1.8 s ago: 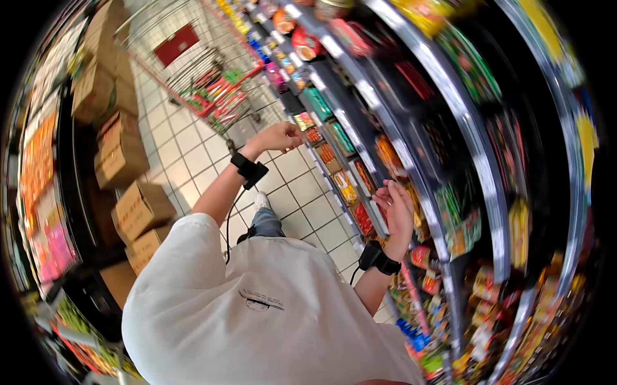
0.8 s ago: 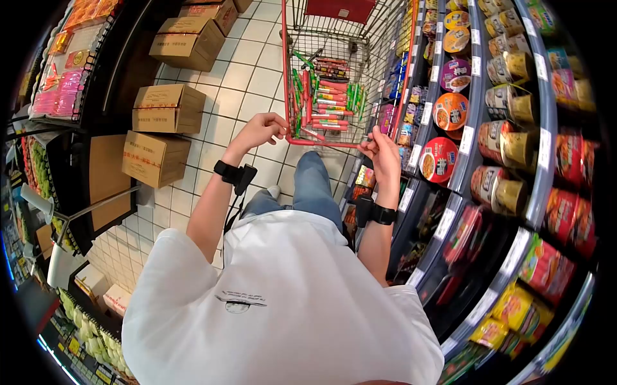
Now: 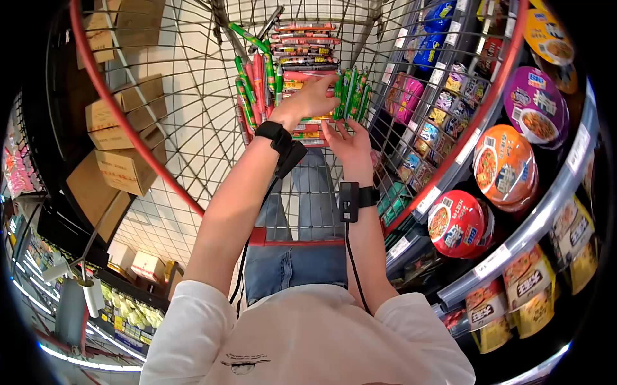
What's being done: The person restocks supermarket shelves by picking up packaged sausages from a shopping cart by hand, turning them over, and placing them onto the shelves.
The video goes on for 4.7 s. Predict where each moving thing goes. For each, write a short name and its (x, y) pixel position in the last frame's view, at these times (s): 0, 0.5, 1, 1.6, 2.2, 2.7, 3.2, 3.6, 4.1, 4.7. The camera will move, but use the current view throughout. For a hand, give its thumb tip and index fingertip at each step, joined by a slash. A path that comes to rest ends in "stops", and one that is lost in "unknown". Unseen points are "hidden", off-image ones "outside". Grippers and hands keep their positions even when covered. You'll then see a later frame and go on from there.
green-wrapped sausage stick: (339, 90) (343, 90) (337, 90) (255, 315) outside outside outside outside outside outside
left hand: (339, 97)/(336, 75) (349, 98)/(345, 68) (327, 82)/(326, 57) outside/(127, 361) outside outside outside outside outside outside
right hand: (348, 117)/(338, 116) (346, 115)/(339, 114) (353, 111)/(347, 110) (309, 378)/(315, 384) outside outside outside outside outside outside

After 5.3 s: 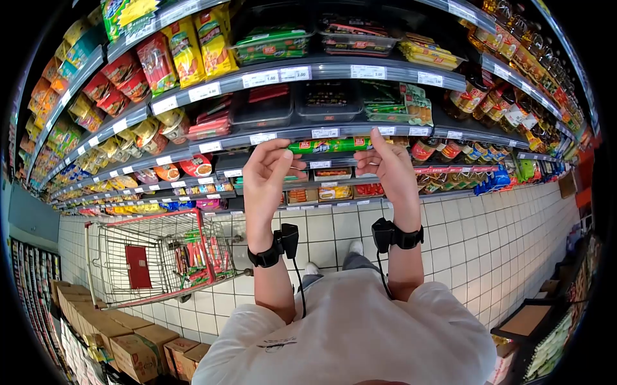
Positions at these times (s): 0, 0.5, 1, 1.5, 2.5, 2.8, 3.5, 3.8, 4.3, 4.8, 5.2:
green-wrapped sausage stick: (330, 145) (389, 101) (406, 100) (397, 106) hidden hidden hidden hidden hidden hidden hidden
left hand: (290, 149)/(290, 139) (365, 101)/(361, 99) (392, 100)/(384, 93) (393, 110)/(373, 103) (256, 187)/(262, 180) (207, 266)/(209, 257) (167, 284)/(169, 278) (153, 259)/(157, 256) (161, 249)/(165, 249) (179, 247)/(179, 246) (184, 244)/(183, 242)
right hand: (376, 128)/(362, 147) (421, 103)/(412, 98) (428, 102)/(422, 98) (413, 108)/(411, 106) (283, 154)/(287, 165) (216, 227)/(217, 232) (167, 245)/(169, 247) (154, 232)/(157, 236) (173, 232)/(175, 234) (190, 238)/(194, 237) (191, 234)/(195, 238)

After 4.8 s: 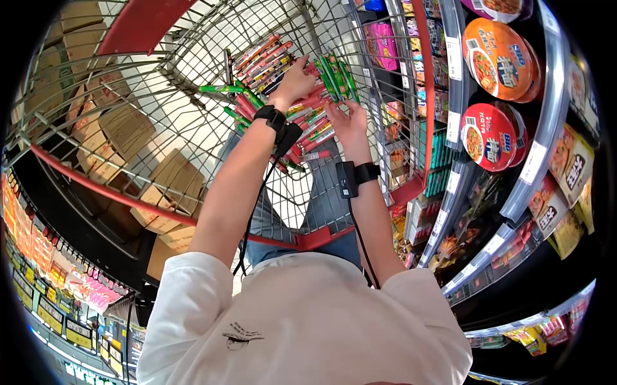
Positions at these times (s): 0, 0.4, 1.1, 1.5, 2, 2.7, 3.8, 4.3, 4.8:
green-wrapped sausage stick: (327, 79) (325, 78) (327, 95) (354, 138) outside outside outside (376, 382) (391, 366)
left hand: (313, 73)/(306, 55) (316, 68)/(314, 51) (328, 68)/(325, 62) (348, 171)/(351, 137) unknown
right hand: (345, 99)/(346, 102) (350, 91)/(341, 93) (359, 106)/(345, 105) (402, 154)/(389, 151) outside outside outside (374, 383)/(384, 381) (387, 365)/(391, 360)

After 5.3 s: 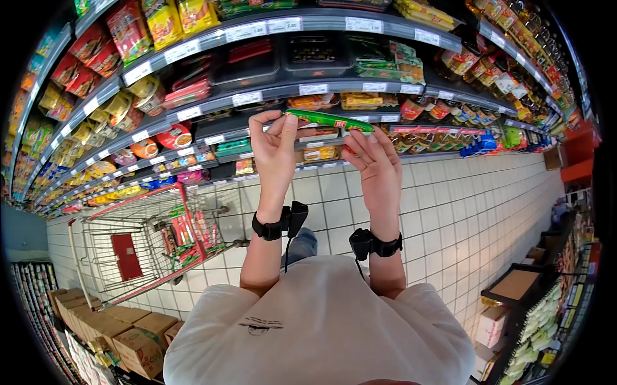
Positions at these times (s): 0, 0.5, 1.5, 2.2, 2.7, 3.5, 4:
green-wrapped sausage stick: (331, 120) (377, 62) (399, 61) (396, 60) hidden hidden hidden
left hand: (293, 115)/(285, 112) (346, 56)/(338, 58) (391, 59)/(375, 56) (377, 82)/(376, 84) (234, 183)/(248, 183) (181, 302)/(183, 295) (154, 258)/(158, 256)
right hand: (375, 137)/(371, 125) (394, 84)/(404, 77) (413, 66)/(408, 65) (390, 72)/(382, 72) (265, 148)/(267, 162) (173, 235)/(176, 236) (155, 226)/(159, 227)

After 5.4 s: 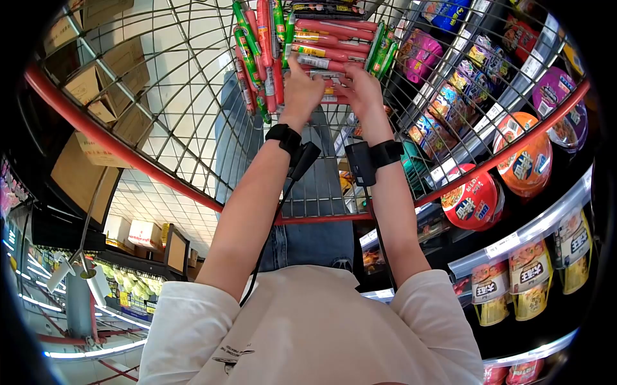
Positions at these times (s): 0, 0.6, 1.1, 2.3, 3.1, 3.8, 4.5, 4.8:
pink-wrapped sausage stick: (325, 64) (331, 72) (360, 197) outside (286, 373) (298, 370) (362, 374) (388, 365)
left hand: (315, 72)/(293, 51) (329, 90)/(321, 62) (314, 180)/(331, 163) outside outside/(293, 384) (304, 382)/(310, 378) (371, 384)/(382, 379) (393, 370)/(410, 367)
right hand: (348, 61)/(346, 61) (358, 83)/(358, 82) (410, 224)/(395, 217) outside (279, 365)/(284, 362) (288, 363)/(296, 358) (338, 370)/(352, 358) (361, 365)/(373, 350)

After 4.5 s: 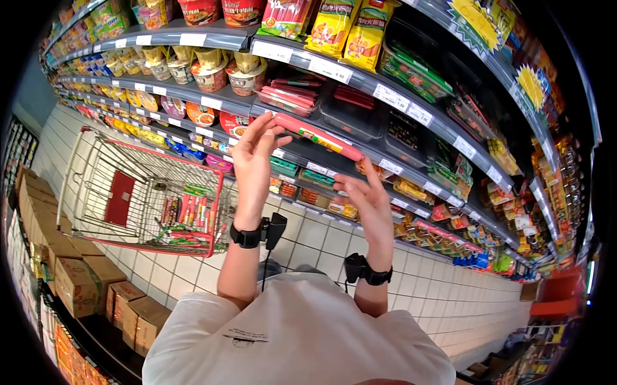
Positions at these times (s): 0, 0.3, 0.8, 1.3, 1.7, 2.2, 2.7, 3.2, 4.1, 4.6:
pink-wrapped sausage stick: (317, 136) (293, 107) (292, 82) (292, 85) (277, 77) hidden hidden hidden hidden hidden
left hand: (271, 126)/(272, 112) (258, 112)/(253, 95) (265, 79)/(264, 73) (263, 71)/(269, 67) (226, 87)/(235, 80) (158, 207)/(162, 197) (187, 246)/(191, 248) (186, 222)/(191, 224) (180, 185)/(178, 187) (186, 197)/(187, 197)
right hand: (349, 181)/(366, 157) (318, 146)/(342, 129) (311, 95)/(324, 95) (308, 82)/(301, 87) (283, 86)/(280, 89) (206, 166)/(205, 169) (201, 200)/(205, 202) (191, 196)/(195, 200) (192, 190)/(201, 194) (194, 194)/(199, 195)

